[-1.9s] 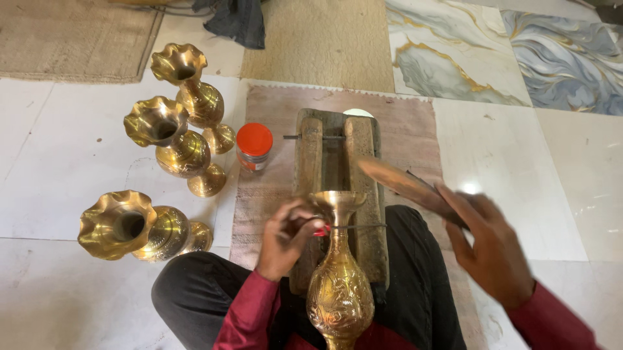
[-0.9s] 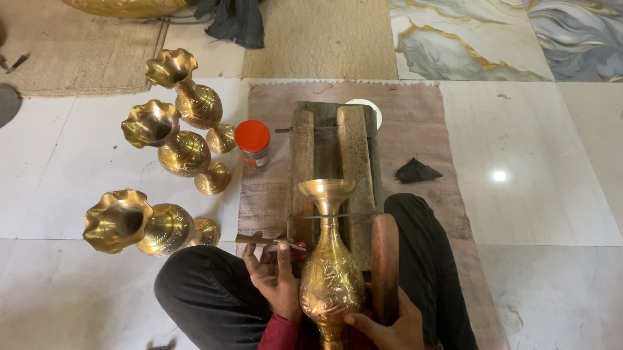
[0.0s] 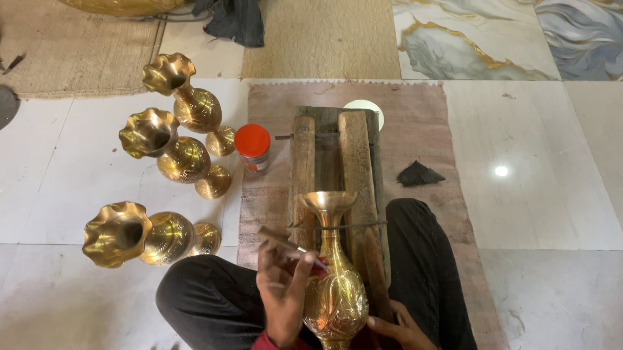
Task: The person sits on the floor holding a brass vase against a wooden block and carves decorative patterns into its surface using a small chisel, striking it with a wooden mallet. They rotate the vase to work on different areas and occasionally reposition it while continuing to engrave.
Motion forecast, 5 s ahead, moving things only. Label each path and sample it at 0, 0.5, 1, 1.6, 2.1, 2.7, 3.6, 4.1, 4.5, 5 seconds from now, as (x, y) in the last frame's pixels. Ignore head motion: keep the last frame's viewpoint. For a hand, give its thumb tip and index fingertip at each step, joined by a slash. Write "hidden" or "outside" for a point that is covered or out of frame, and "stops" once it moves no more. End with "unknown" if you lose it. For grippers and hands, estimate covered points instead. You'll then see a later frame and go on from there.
small metal chisel: (292, 246) (333, 223) (356, 223) (357, 222) (357, 224) (339, 215) (340, 213) (341, 211) (341, 215) (358, 220)
wooden mallet stick: (376, 277) (432, 222) (414, 222) (417, 219) (431, 225) (417, 202) (399, 174) (394, 177) (412, 186) (418, 214)
left hand: (308, 256)/(291, 234) (339, 243)/(339, 214) (353, 242)/(363, 209) (351, 242)/(361, 215) (355, 241)/(371, 212) (338, 234)/(340, 200) (340, 233)/(340, 200) (338, 233)/(341, 200) (342, 233)/(347, 197) (351, 236)/(366, 208)
right hand: (369, 311)/(360, 303) (435, 269)/(441, 237) (432, 258)/(435, 218) (441, 247)/(440, 212) (435, 251)/(436, 211) (429, 239)/(433, 201) (421, 206)/(417, 162) (421, 204)/(414, 164) (428, 228)/(428, 184) (426, 253)/(433, 216)

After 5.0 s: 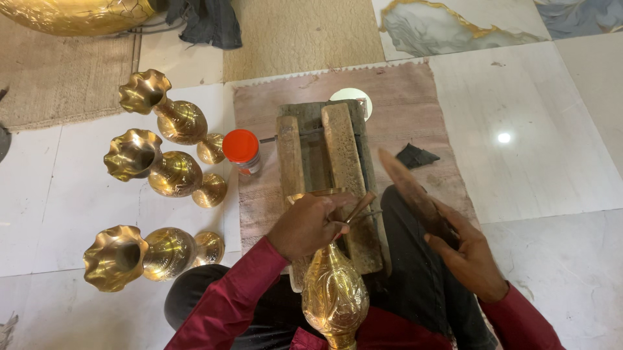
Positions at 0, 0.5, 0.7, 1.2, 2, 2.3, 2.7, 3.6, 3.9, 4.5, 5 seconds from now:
small metal chisel: (355, 212) (356, 211) (355, 211) (345, 209) (351, 207) (351, 207) (353, 207) (353, 209) (334, 199) (341, 205) (343, 204)
wooden mallet stick: (416, 197) (413, 198) (413, 198) (407, 186) (411, 185) (425, 180) (415, 186) (416, 192) (418, 192) (403, 171) (410, 150)
left hand: (349, 228)/(362, 199) (351, 230)/(361, 196) (348, 230)/(359, 199) (345, 230)/(344, 195) (348, 230)/(351, 197) (347, 231)/(354, 196) (347, 232)/(353, 197) (348, 228)/(356, 196) (340, 220)/(337, 186) (342, 222)/(338, 190) (344, 223)/(345, 190)
right hand: (428, 236)/(431, 198) (435, 225)/(431, 190) (437, 227)/(433, 185) (431, 221)/(424, 182) (440, 206)/(433, 168) (442, 207)/(439, 170) (447, 209)/(441, 174) (450, 215)/(440, 185) (442, 225)/(435, 185) (440, 201)/(424, 158) (432, 195)/(421, 148)

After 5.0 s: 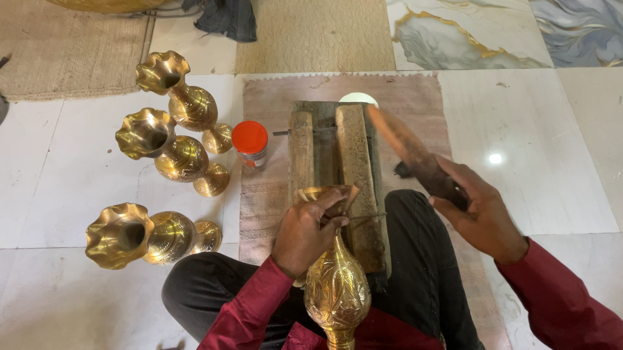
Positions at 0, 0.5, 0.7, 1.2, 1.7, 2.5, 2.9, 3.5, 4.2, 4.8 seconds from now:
small metal chisel: (348, 204) (347, 201) (348, 200) (350, 198) (349, 200) (350, 203) (350, 201) (347, 201) (347, 203) (320, 197)
wooden mallet stick: (418, 157) (424, 166) (427, 163) (425, 168) (413, 179) (429, 170) (416, 177) (431, 158) (409, 172) (420, 175)
left hand: (346, 222)/(351, 190) (346, 221)/(345, 189) (344, 218)/(347, 188) (346, 219)/(348, 189) (347, 219)/(352, 188) (347, 222)/(352, 191) (347, 222)/(350, 189) (344, 220)/(348, 189) (344, 221)/(347, 192) (327, 211)/(326, 193)
right hand: (435, 203)/(429, 156) (448, 202)/(430, 164) (450, 200)/(446, 156) (452, 196)/(448, 158) (454, 202)/(442, 165) (456, 198)/(451, 160) (459, 198)/(443, 161) (456, 192)/(449, 149) (462, 188)/(439, 151) (459, 205)/(445, 166)

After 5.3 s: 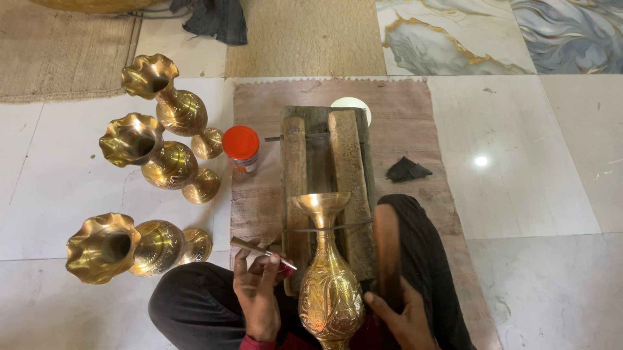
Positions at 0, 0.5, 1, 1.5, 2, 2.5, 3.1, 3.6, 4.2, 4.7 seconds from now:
small metal chisel: (263, 252) (270, 249) (265, 243) (267, 246) (286, 224) (339, 212) (335, 205) stops
wooden mallet stick: (387, 255) (374, 261) (367, 258) (361, 260) (356, 265) (406, 216) (405, 193) (412, 173) (403, 184) (415, 173)
left hand: (275, 256)/(259, 241) (280, 252)/(262, 238) (276, 245)/(257, 235) (280, 251)/(260, 233) (301, 237)/(289, 218) (335, 230)/(338, 201) (330, 222)/(335, 195) (333, 223)/(337, 197) stops
right hand: (367, 294)/(374, 277) (344, 311)/(359, 283) (333, 314)/(357, 272) (353, 295)/(348, 282) (361, 301)/(354, 289) (418, 252)/(420, 221) (431, 223)/(422, 182) (426, 209)/(426, 170) (433, 206)/(421, 170) (433, 204)/(428, 163)

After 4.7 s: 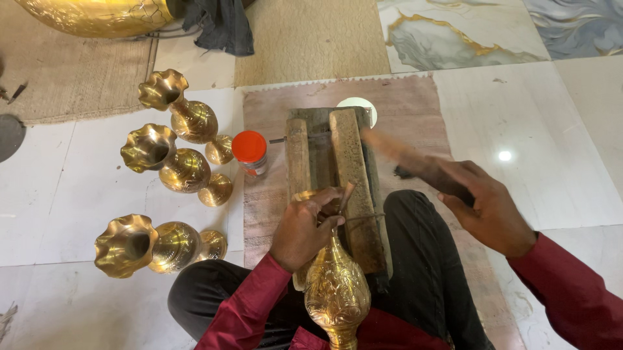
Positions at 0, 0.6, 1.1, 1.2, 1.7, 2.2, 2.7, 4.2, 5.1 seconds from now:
small metal chisel: (345, 201) (347, 199) (347, 198) (348, 198) (347, 201) (348, 201) (347, 201) (343, 200) (317, 203)
wooden mallet stick: (421, 167) (426, 166) (428, 164) (429, 164) (431, 158) (429, 157) (422, 168) (415, 155) (405, 155)
left hand: (344, 221)/(346, 194) (345, 220)/(348, 188) (346, 221)/(347, 190) (347, 221)/(346, 191) (347, 222)/(348, 189) (345, 221)/(350, 190) (345, 223)/(344, 192) (345, 220)/(343, 195) (326, 214)/(320, 198)
right hand: (441, 198)/(433, 157) (454, 194)/(439, 155) (449, 190)/(436, 152) (450, 189)/(444, 150) (449, 186)/(440, 145) (452, 185)/(443, 145) (458, 183)/(430, 147) (455, 167)/(410, 134) (449, 186)/(429, 147)

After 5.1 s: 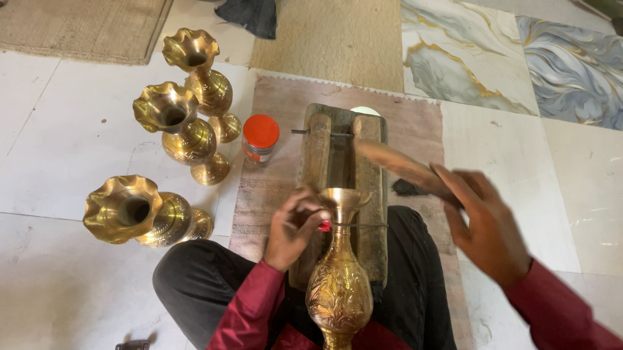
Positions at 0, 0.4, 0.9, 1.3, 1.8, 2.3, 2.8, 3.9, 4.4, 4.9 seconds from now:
small metal chisel: (316, 202) (283, 236) (276, 233) (281, 238) (295, 250) (344, 213) (347, 211) (351, 208) stops
wooden mallet stick: (414, 173) (393, 269) (378, 270) (371, 270) (368, 282) (419, 240) (413, 208) (438, 185) (441, 191) (440, 193)
left hand: (323, 215)/(321, 198) (296, 243)/(275, 225) (291, 238)/(265, 218) (300, 247)/(277, 224) (312, 257)/(294, 235) (338, 232)/(343, 205) (341, 228)/(349, 203) (343, 226)/(350, 197) (346, 225)/(358, 196) (349, 226)/(356, 199)
right hand: (448, 210)/(439, 170) (362, 304)/(376, 287) (345, 307)/(365, 280) (359, 298)/(357, 278) (354, 311)/(344, 288) (420, 278)/(422, 252) (434, 241)/(433, 196) (441, 222)/(450, 183) (440, 226)/(450, 188) (444, 225)/(449, 189)

